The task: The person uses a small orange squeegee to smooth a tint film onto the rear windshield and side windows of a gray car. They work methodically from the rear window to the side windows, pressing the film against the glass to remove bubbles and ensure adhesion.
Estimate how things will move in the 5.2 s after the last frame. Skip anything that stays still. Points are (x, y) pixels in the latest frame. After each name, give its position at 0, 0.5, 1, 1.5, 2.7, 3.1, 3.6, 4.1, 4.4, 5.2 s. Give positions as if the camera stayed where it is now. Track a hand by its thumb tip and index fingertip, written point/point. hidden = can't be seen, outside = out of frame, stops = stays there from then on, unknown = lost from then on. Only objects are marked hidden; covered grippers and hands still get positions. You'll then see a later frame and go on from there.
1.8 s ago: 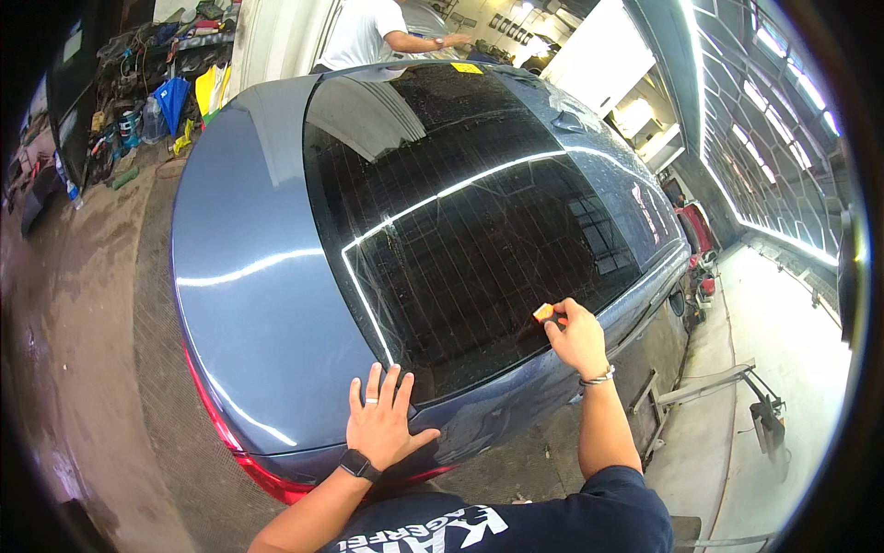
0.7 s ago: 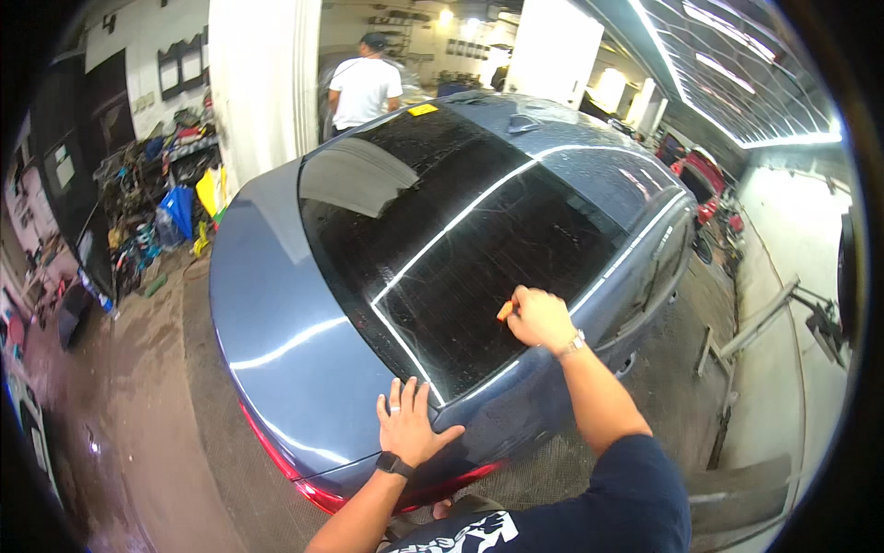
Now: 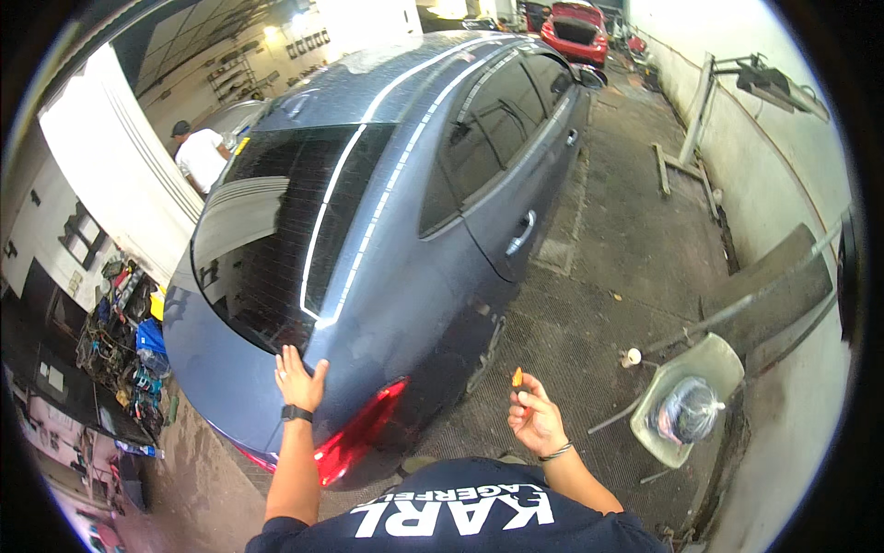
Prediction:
small orange and black scraper: (521, 386) (613, 370) (606, 286) (566, 200) (520, 181) (487, 176) (508, 180) (508, 182) (518, 182) (506, 182)
left hand: (325, 365)/(290, 347) (365, 289)/(321, 259) (470, 206)/(457, 171) (518, 246)/(502, 236) (572, 338)/(568, 333) (536, 350)/(537, 351) (517, 380)/(517, 382) (497, 320)/(493, 328) (497, 313)/(490, 323) (492, 312)/(478, 327)
right hand: (521, 395)/(525, 376) (614, 377)/(617, 361) (607, 290)/(607, 284) (569, 202)/(567, 199) (522, 181)/(518, 182) (490, 176)/(490, 179) (510, 181)/(508, 184) (511, 183)/(508, 186) (519, 182)/(515, 185) (508, 187)/(503, 182)

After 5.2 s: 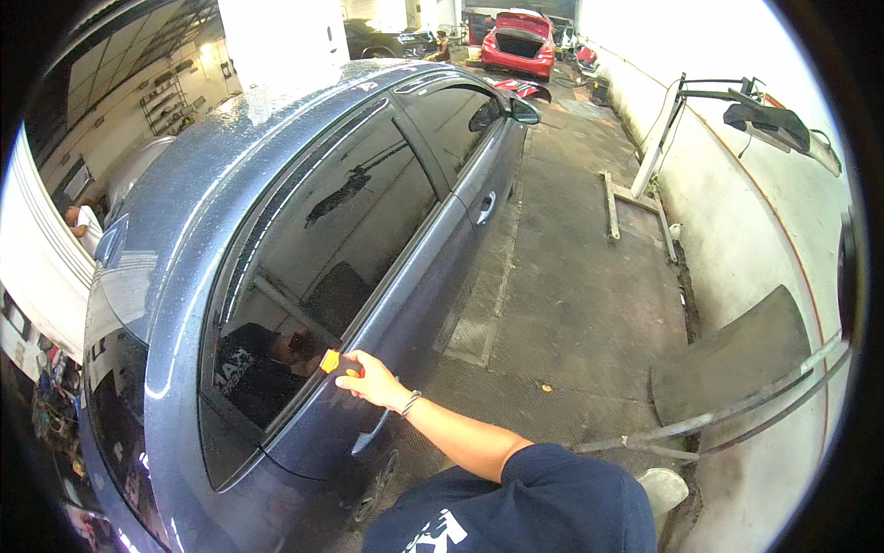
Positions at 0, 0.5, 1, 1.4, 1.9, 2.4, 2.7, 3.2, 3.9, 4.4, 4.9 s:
small orange and black scraper: (340, 364) (308, 357) (293, 349) (265, 301) (264, 298) (263, 299) (276, 329) (270, 342) (249, 339) (251, 351) (257, 363)
left hand: (333, 528)/(327, 527) (158, 412)/(131, 396) (166, 405)/(128, 388) stops
right hand: (339, 379)/(339, 360) (311, 369)/(313, 341) (296, 360)/(298, 345) (265, 311)/(269, 295) (264, 309)/(267, 291) (263, 308)/(264, 292) (280, 340)/(279, 321) (275, 355)/(273, 337) (257, 351)/(252, 333) (260, 364)/(254, 345) (266, 376)/(260, 358)

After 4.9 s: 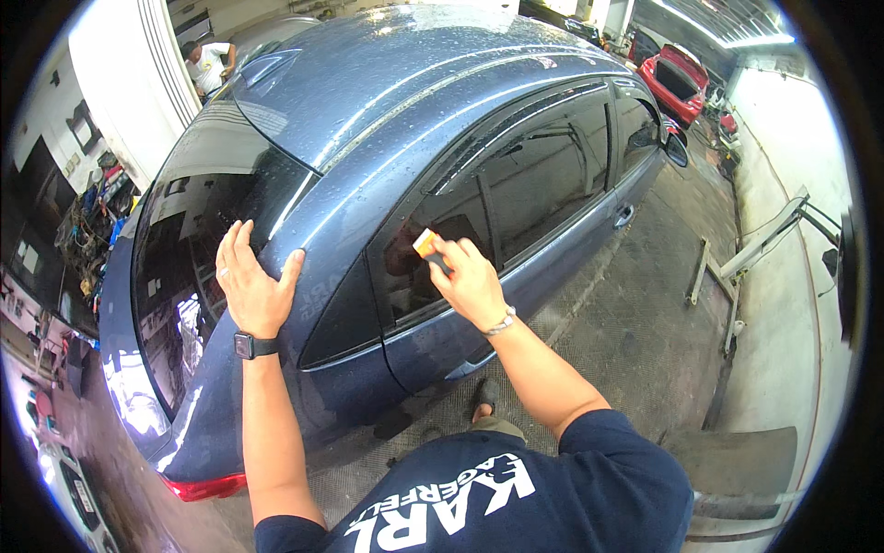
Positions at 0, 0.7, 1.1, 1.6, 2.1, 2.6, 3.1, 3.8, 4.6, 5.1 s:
small orange and black scraper: (431, 250) (418, 264) (423, 270) (445, 233) (435, 247) (416, 259) (417, 257) (409, 282) (426, 296) (425, 299)
right hand: (433, 267)/(438, 247) (419, 279)/(422, 257) (427, 285)/(427, 263) (446, 237)/(452, 219) (434, 249)/(447, 237) (419, 261)/(428, 250) (421, 257)/(428, 247) (417, 284)/(425, 273) (430, 297)/(438, 288) (427, 302)/(436, 293)

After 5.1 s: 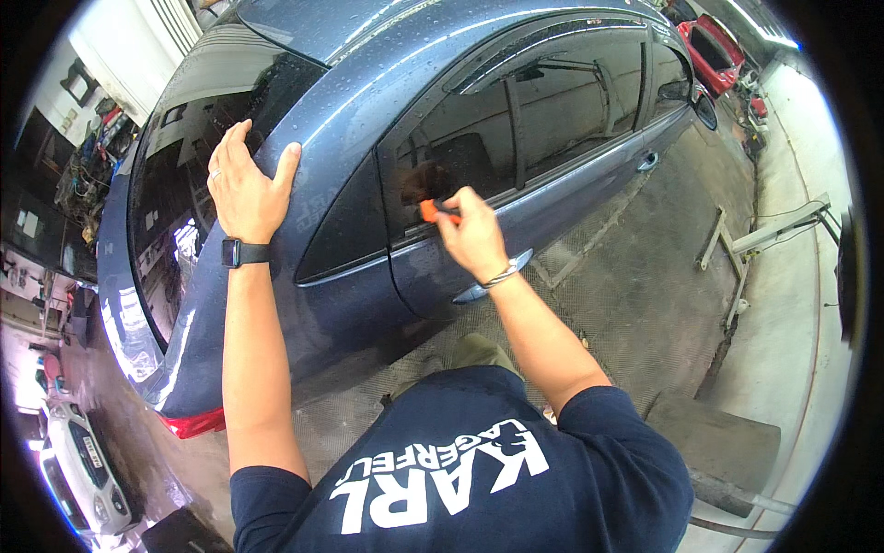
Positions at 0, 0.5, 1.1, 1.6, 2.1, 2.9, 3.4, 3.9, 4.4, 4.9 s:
small orange and black scraper: (438, 212) (434, 213) (472, 201) (444, 213) (433, 229) (402, 230) (437, 213) (474, 202) (471, 203) (444, 215)
left hand: (289, 147)/(246, 121) (285, 150)/(243, 123) (284, 152)/(241, 124) (280, 155)/(236, 128) (277, 153)/(238, 128) (263, 151)/(232, 132) (249, 155)/(222, 136) (240, 161)/(214, 141) (247, 161)/(216, 139) (254, 158)/(221, 136)
right hand: (441, 215)/(451, 206) (441, 214)/(451, 206) (471, 206)/(484, 198) (448, 217)/(459, 209) (441, 228)/(438, 223) (410, 231)/(396, 232) (446, 213)/(434, 216) (482, 203)/(472, 202) (475, 205)/(464, 208) (449, 215)/(440, 219)

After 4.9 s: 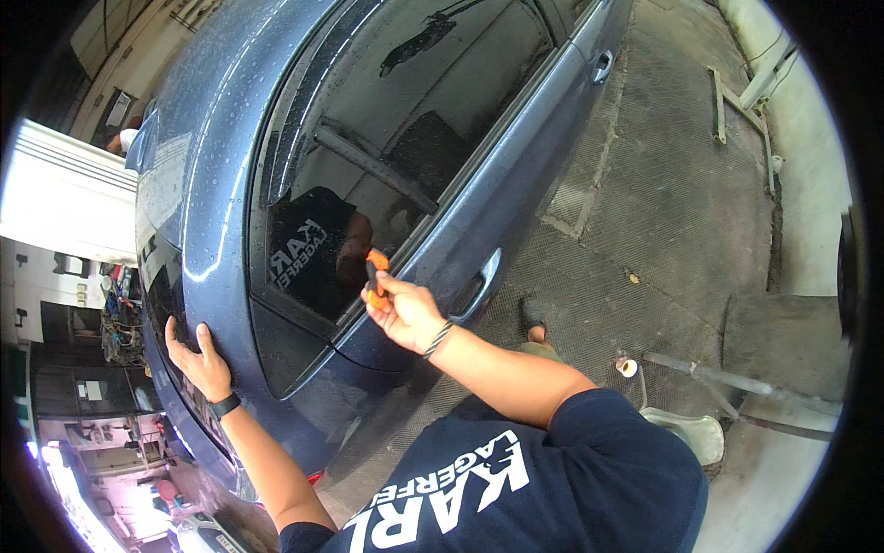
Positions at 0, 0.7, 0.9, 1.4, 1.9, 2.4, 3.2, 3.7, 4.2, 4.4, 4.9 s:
small orange and black scraper: (376, 276) (417, 234) (411, 241) (420, 230) (350, 307) (361, 290) (373, 256) (398, 217) (389, 241) (393, 231) (348, 285)
right hand: (380, 273)/(373, 282) (423, 229)/(414, 235) (417, 235)/(410, 241) (427, 225)/(419, 229) (357, 302)/(349, 307) (368, 286)/(362, 290) (380, 252)/(372, 257) (404, 210)/(396, 215) (396, 232)/(388, 238) (397, 226)/(387, 231) (353, 279)/(347, 284)

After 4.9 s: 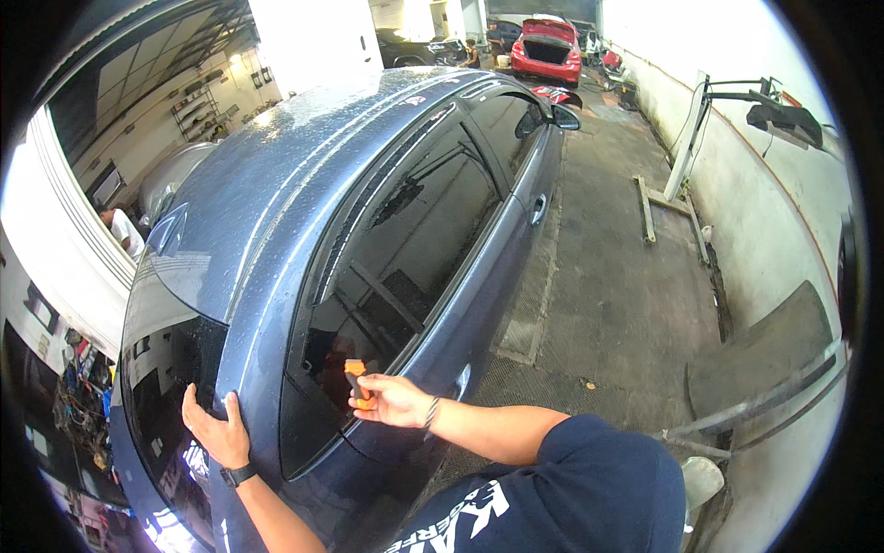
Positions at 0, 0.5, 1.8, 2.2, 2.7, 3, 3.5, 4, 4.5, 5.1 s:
small orange and black scraper: (356, 383) (401, 445) (420, 437) (417, 439) (414, 435) (397, 379) (360, 350) (358, 353) (383, 318) (354, 334)
right hand: (361, 378)/(356, 383) (404, 444)/(399, 444) (418, 437)/(415, 436) (418, 440)/(415, 439) (414, 435)/(409, 434) (401, 376)/(393, 379) (364, 343)/(360, 351) (362, 345)/(357, 351) (387, 313)/(381, 317) (359, 328)/(352, 330)

